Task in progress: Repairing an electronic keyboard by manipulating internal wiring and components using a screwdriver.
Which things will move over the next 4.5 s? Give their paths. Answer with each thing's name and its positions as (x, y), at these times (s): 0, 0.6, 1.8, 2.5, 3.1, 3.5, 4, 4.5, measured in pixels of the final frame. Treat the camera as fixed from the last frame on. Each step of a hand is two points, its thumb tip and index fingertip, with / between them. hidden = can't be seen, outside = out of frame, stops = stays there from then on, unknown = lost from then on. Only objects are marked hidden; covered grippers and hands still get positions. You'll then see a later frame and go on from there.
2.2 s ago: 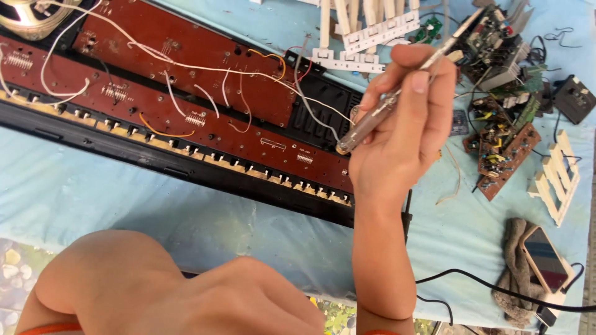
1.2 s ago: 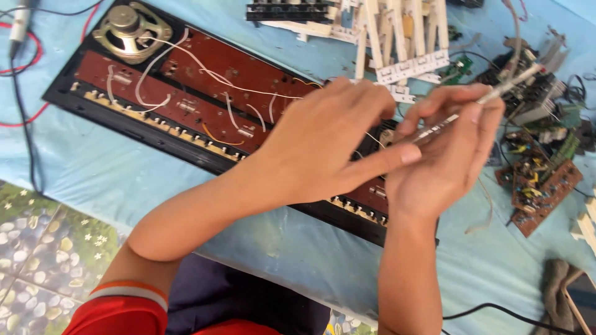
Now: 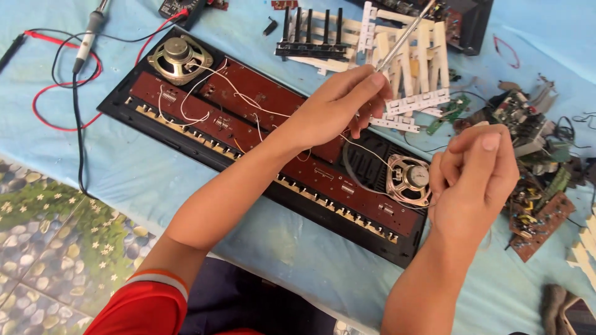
clear-handled screwdriver: (384, 63) (399, 138) (316, 158) (329, 176) (350, 210) (340, 192) (333, 184) (333, 183)
loose grey wire: (349, 167) (431, 172) (358, 181) (375, 165) (388, 201) (364, 206) (359, 208) (358, 201)
left hand: (379, 81)/(389, 97) (428, 160)/(429, 154) (357, 164)/(356, 158) (360, 179)/(368, 178) (372, 209)/(372, 211) (364, 192)/(375, 195) (363, 188)/(369, 190) (359, 184)/(368, 190)
right hand: (491, 136)/(455, 154) (420, 181)/(414, 169) (372, 188)/(366, 185) (368, 191)/(364, 189) (395, 202)/(380, 205) (370, 206)/(357, 215) (371, 208)/(351, 209) (356, 204)/(351, 207)

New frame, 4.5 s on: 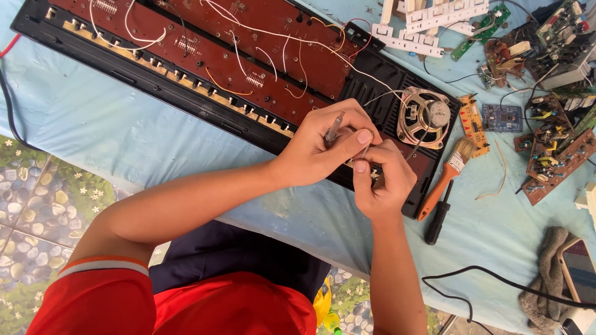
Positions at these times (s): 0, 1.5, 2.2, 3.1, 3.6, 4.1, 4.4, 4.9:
clear-handled screwdriver: (333, 130) (345, 156) (347, 169) (354, 165) (349, 166) (352, 163) (351, 166) (348, 172)
loose grey wire: (365, 152) (381, 158) (382, 160) (372, 160) (374, 158) (374, 157) (372, 160) (367, 162)
left hand: (368, 131)/(378, 139) (379, 154)/(384, 156) (377, 155)/(380, 160) (365, 155)/(362, 157) (365, 151)/(361, 157) (368, 150)/(366, 155) (364, 155)/(362, 158) (361, 157)/(355, 162)
right hand: (362, 155)/(355, 158) (391, 155)/(394, 157) (388, 153)/(389, 160) (372, 154)/(377, 164) (377, 150)/(379, 157) (377, 151)/(380, 164) (372, 153)/(377, 165) (368, 153)/(370, 166)

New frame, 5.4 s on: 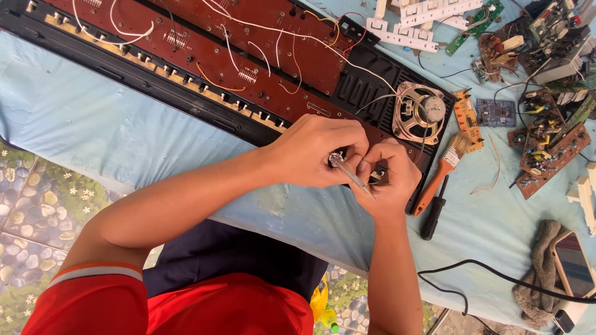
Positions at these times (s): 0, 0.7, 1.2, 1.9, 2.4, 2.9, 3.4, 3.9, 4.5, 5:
clear-handled screwdriver: (346, 170) (347, 173) (349, 174) (345, 173) (343, 181) (342, 182) (347, 172) (342, 162) (344, 179) (348, 177)
left hand: (361, 156)/(352, 160) (358, 157)/(352, 163) (358, 157)/(351, 163) (360, 157)/(355, 160) (353, 160)/(354, 160) (349, 164)/(352, 159) (355, 163)/(356, 161) (356, 150)/(355, 155) (356, 157)/(352, 157) (356, 160)/(354, 158)

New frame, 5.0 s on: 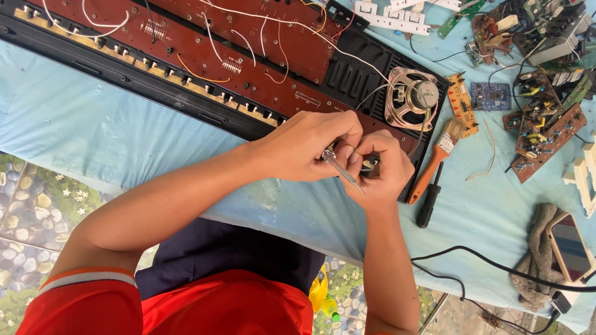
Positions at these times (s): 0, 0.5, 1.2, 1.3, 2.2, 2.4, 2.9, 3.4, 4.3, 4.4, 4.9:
clear-handled screwdriver: (339, 167) (338, 170) (336, 167) (337, 168) (335, 166) (332, 159) (282, 108) (186, 45) (282, 121) (262, 96) (316, 127)
loose grey wire: (356, 151) (355, 154) (355, 149) (356, 150) (363, 152) (362, 145) (340, 116) (313, 118) (380, 111) (370, 123) (395, 107)
left hand: (347, 150)/(345, 149) (346, 152)/(347, 150) (346, 148)/(343, 148) (347, 148)/(344, 148) (357, 146)/(357, 149) (356, 139)/(358, 141) (318, 77)/(321, 76) outside (319, 90)/(323, 73) (303, 69)/(316, 33) (358, 125)/(364, 130)
right hand: (357, 142)/(359, 154) (354, 146)/(359, 157) (357, 142)/(359, 151) (358, 142)/(359, 152) (370, 147)/(376, 153) (369, 146)/(371, 142) (354, 137)/(356, 152) (364, 145)/(377, 163) (424, 167)/(408, 160) (448, 169)/(428, 167) (440, 136)/(415, 137)

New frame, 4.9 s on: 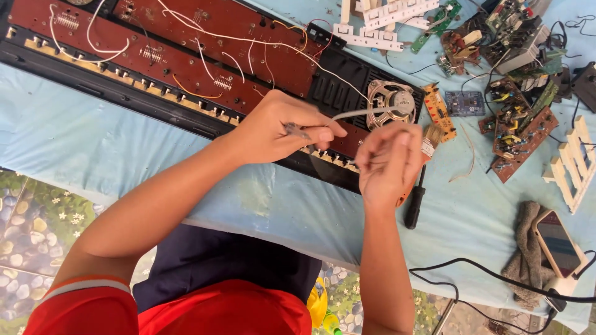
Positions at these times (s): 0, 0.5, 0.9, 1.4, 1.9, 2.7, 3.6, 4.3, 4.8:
clear-handled screwdriver: (296, 131) (286, 107) (286, 95) (288, 94) (290, 97) (299, 116) (265, 92) (231, 71) (208, 60)
loose grey wire: (368, 112) (351, 68) (339, 67) (341, 68) (344, 71) (344, 90) (316, 134) (299, 131) (281, 112)
left hand: (333, 128)/(340, 132) (321, 104)/(322, 108) (320, 102)/(333, 105) (323, 105)/(316, 128) (327, 110)/(324, 124) (336, 126)/(340, 131) (306, 125)/(325, 113) (292, 83)/(287, 93) (256, 45)/(265, 56)
right hand: (410, 135)/(389, 138) (339, 134)/(324, 129) (329, 139)/(317, 127) (336, 142)/(326, 127) (335, 143)/(327, 126) (323, 145)/(312, 146) (319, 163)/(321, 184) (313, 165)/(316, 186) (306, 167)/(299, 187)

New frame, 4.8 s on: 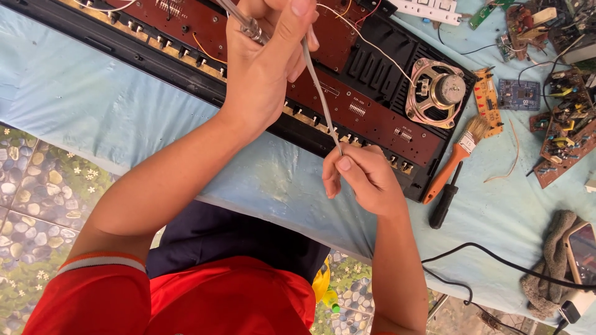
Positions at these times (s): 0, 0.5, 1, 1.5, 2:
clear-handled screwdriver: (242, 20) (332, 108) (324, 100) (334, 126) (338, 140)
loose grey wire: (320, 93) (387, 69) (368, 63) hidden hidden
left hand: (305, 5)/(312, 20) (386, 131)/(377, 127) (385, 100)/(378, 111) (379, 122)/(376, 109) (382, 125)/(378, 115)
right hand: (340, 158)/(327, 178) (371, 148)/(341, 158) (378, 142)/(353, 137) (576, 133)/(584, 117) (578, 250)/outside

